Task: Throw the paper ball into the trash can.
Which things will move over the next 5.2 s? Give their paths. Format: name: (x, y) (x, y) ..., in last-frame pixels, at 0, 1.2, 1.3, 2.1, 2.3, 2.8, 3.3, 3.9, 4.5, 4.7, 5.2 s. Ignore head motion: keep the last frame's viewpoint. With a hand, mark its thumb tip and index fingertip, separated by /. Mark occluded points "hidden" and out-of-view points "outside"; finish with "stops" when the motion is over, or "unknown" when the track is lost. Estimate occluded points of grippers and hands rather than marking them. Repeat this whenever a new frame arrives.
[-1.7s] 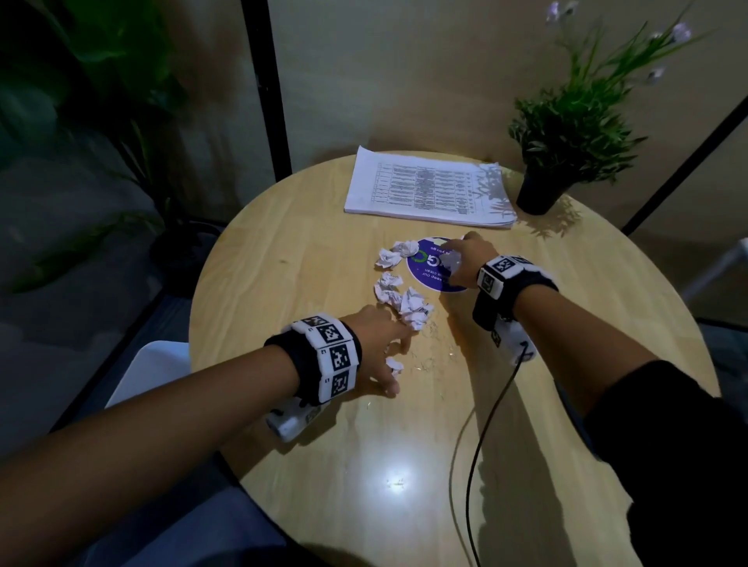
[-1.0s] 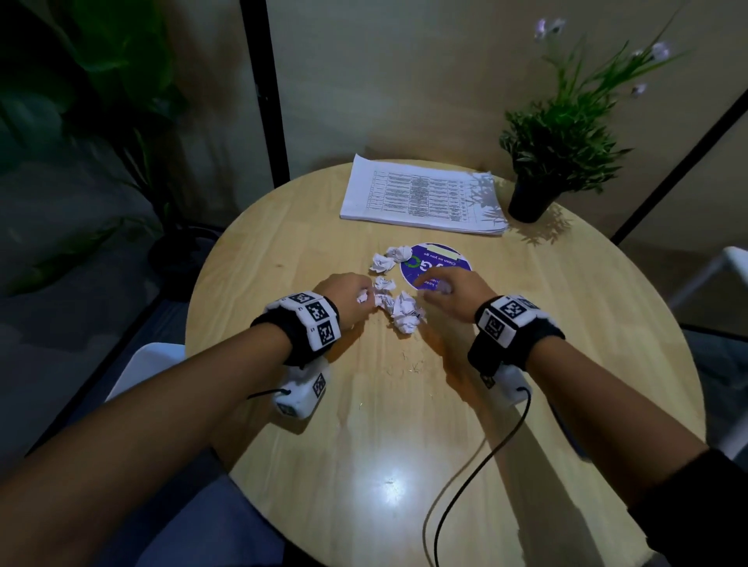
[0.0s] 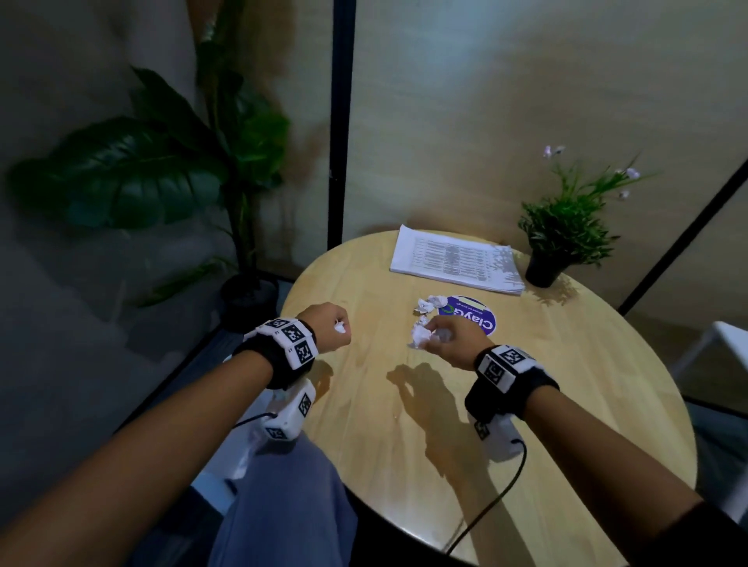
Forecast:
small crumpled paper ball: (340, 327) (217, 416) hidden hidden hidden hidden hidden hidden hidden hidden hidden
crumpled paper ball: (421, 337) (240, 361) (237, 363) hidden hidden hidden hidden hidden hidden hidden hidden
crumpled paper ball: (438, 300) (438, 300) (438, 300) (438, 300) (438, 300) (438, 300) (438, 300) (437, 300) (461, 309) (454, 312) (337, 333)
crumpled paper ball: (424, 306) (424, 306) (424, 306) (424, 306) (424, 306) (424, 306) (424, 306) (425, 307) (428, 316) (416, 313) (283, 332)
crumpled paper ball: hidden (437, 340) (437, 340) (437, 340) (438, 339) (439, 336) (462, 318) (447, 296) (409, 307) (393, 312) (349, 324)
left hand: (337, 331)/(341, 337) (222, 390)/(217, 391) (216, 382)/(218, 391) (264, 350)/(273, 349) (305, 325)/(317, 323) (404, 334)/(409, 315) (429, 341)/(429, 334) (423, 303)/(414, 296) (430, 318)/(423, 318) (421, 315)/(412, 316) (287, 343)/(285, 332)
right hand: (419, 342)/(425, 336) (241, 366)/(231, 359) (237, 370)/(230, 360) (346, 337)/(331, 333) (399, 338)/(395, 328) (437, 341)/(440, 334) (466, 313)/(454, 317) (434, 297)/(435, 290) (456, 306)/(467, 313) (451, 310)/(459, 318) (336, 334)/(338, 330)

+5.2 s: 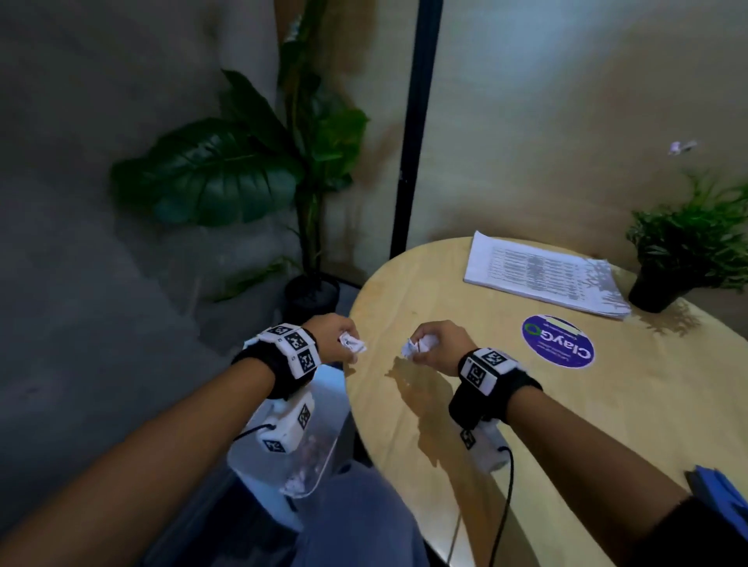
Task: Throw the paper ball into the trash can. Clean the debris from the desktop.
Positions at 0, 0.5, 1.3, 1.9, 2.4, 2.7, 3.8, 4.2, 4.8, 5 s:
crumpled paper ball: (410, 350) (312, 371) hidden hidden hidden hidden hidden hidden hidden hidden
crumpled paper ball: (352, 344) (282, 387) hidden hidden hidden hidden hidden hidden hidden hidden
crumpled paper ball: (427, 343) (326, 365) hidden hidden hidden hidden hidden hidden hidden hidden
blue stapler: (721, 496) (721, 496) (721, 496) (721, 496) (721, 496) (721, 496) (721, 496) (721, 496) (722, 507) (705, 491)
left hand: (357, 357)/(354, 344) (279, 405)/(283, 384) (289, 399)/(294, 372) (425, 346)/(409, 303) (464, 366)/(443, 323) (506, 394)/(484, 343) (549, 429)/(526, 371) (558, 486)/(536, 411) (611, 510)/(537, 420) (607, 510)/(539, 422)
right hand: (411, 352)/(412, 347) (318, 383)/(309, 366) (347, 357)/(336, 358) (533, 367)/(544, 346) (556, 363)/(587, 346) (521, 361)/(542, 335) (560, 374)/(574, 357) (550, 459)/(545, 414) (707, 500)/(715, 459) (707, 508)/(711, 453)

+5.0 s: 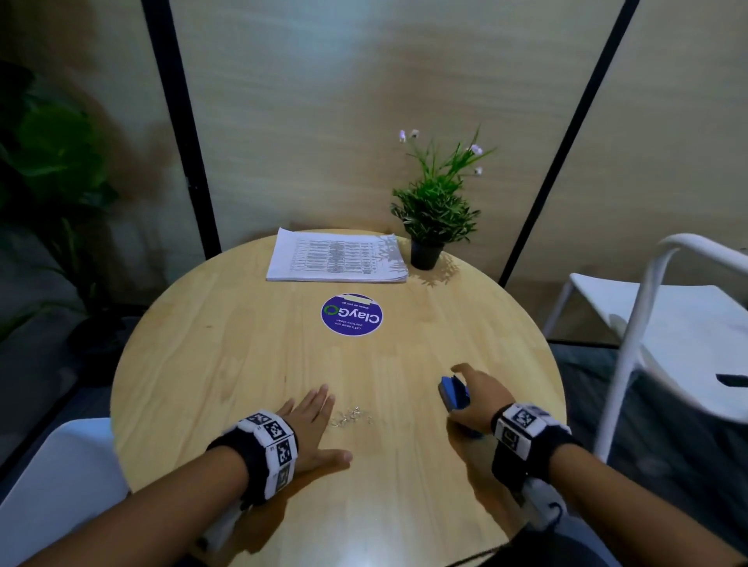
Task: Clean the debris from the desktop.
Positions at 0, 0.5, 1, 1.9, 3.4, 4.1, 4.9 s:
blue stapler: (457, 400) (484, 349) (496, 358) stops
pile of loose metal staples: (349, 416) (349, 416) (349, 416) (337, 428) (311, 447) stops
left hand: (357, 454)/(333, 394) (354, 463)/(338, 398) (344, 452)/(313, 388) (277, 439)/(253, 384) (213, 496)/(188, 421) (293, 443)/(282, 421) (333, 422)/(330, 452)
right hand: (452, 413)/(454, 370) (484, 362)/(483, 335) (504, 410)/(512, 406) (347, 412)/(366, 375) (353, 462)/(375, 392) (358, 404)/(358, 426) (331, 397)/(347, 426)

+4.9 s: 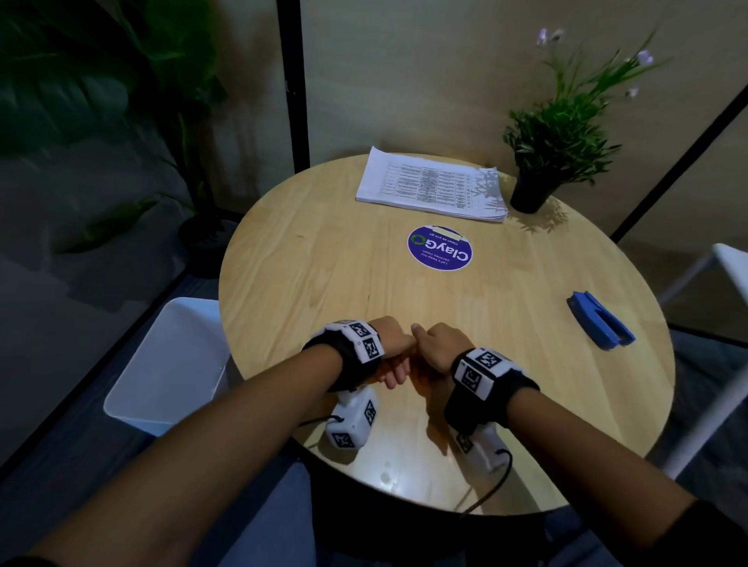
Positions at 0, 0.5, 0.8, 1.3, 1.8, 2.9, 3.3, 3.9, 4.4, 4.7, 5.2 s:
pile of loose metal staples: (400, 363) (400, 363) (400, 363) (400, 363) (401, 359) (426, 366) (432, 370) (429, 370) (421, 362) (425, 362) (427, 364)
left hand: (413, 346)/(409, 373) (382, 389)/(363, 334) (410, 404)/(392, 343) (402, 399)/(380, 336) (390, 344)/(385, 315) (411, 352)/(425, 345) (426, 364)/(429, 351) (415, 360)/(417, 357) (404, 353)/(421, 335) (418, 358)/(423, 342) (425, 358)/(420, 350)
right hand: (413, 323)/(422, 354) (417, 358)/(420, 325) (406, 370)/(402, 335) (396, 400)/(423, 338) (402, 357)/(391, 346) (454, 344)/(450, 341) (456, 343)/(451, 342) (463, 345)/(459, 345) (462, 348)/(459, 346) (457, 348)/(453, 346) (455, 346)/(452, 344)

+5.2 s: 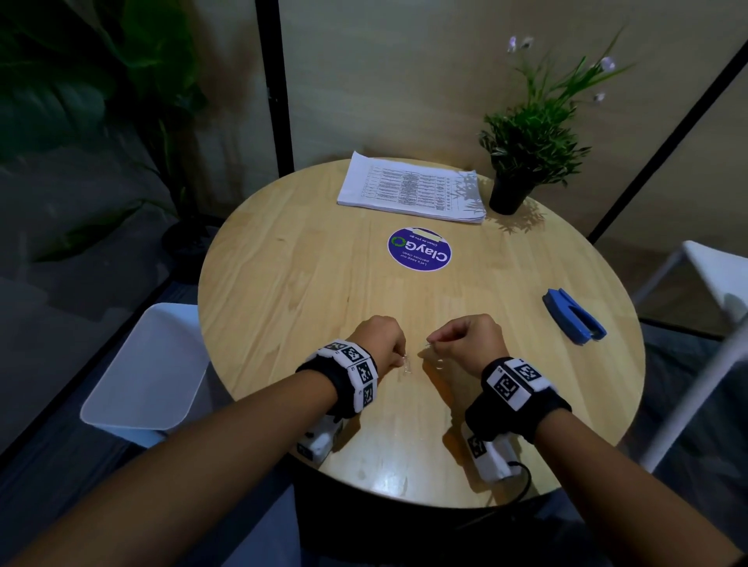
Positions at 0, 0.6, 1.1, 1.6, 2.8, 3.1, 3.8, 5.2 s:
left hand: (403, 357)/(399, 349) (390, 351)/(396, 343) (320, 307)/(327, 315) (122, 315)/(126, 323) (131, 344)/(118, 354) (126, 345)/(113, 356) (232, 310)/(257, 303) (373, 379)/(379, 341)
right hand: (432, 344)/(429, 341) (438, 348)/(434, 346) (363, 332)/(356, 326) (171, 307)/(168, 306) (142, 347)/(139, 349) (142, 350)/(143, 343) (302, 310)/(296, 308) (438, 411)/(431, 346)

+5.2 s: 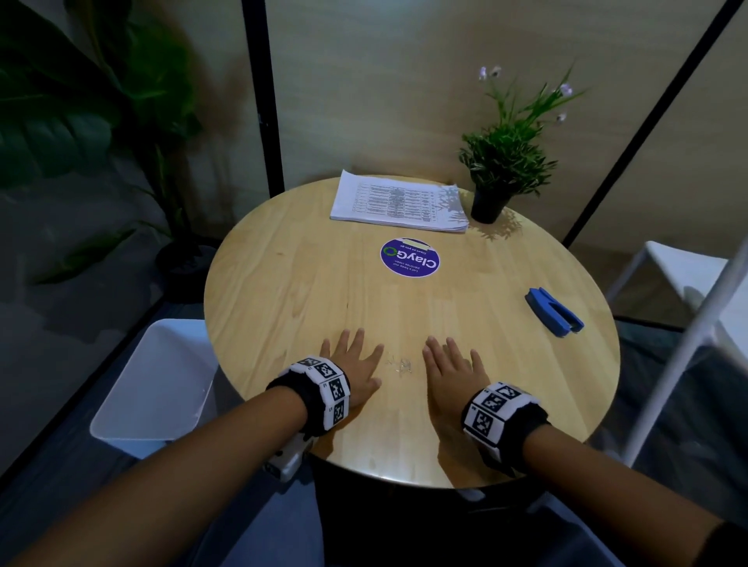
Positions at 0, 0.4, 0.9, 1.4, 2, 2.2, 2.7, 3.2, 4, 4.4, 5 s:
pile of loose metal staples: (404, 366) (404, 366) (404, 366) (398, 366) (399, 365) (397, 369) (400, 369) (414, 363) (438, 354) stops
left hand: (376, 378)/(379, 343) (377, 374)/(376, 337) (382, 374)/(382, 357) (376, 359)/(387, 352) (377, 369)/(385, 367) (379, 365)/(385, 366) (379, 366)/(382, 364) (383, 369)/(384, 362) (415, 374)/(411, 353) (413, 373)/(414, 367) (420, 362)/(413, 360)
right hand: (438, 404)/(427, 345) (429, 389)/(422, 340) (406, 381)/(406, 358) (398, 370)/(393, 349) (393, 372)/(400, 354) (393, 368)/(397, 362) (399, 365)/(399, 364) (410, 355)/(408, 361) (441, 349)/(437, 358) stops

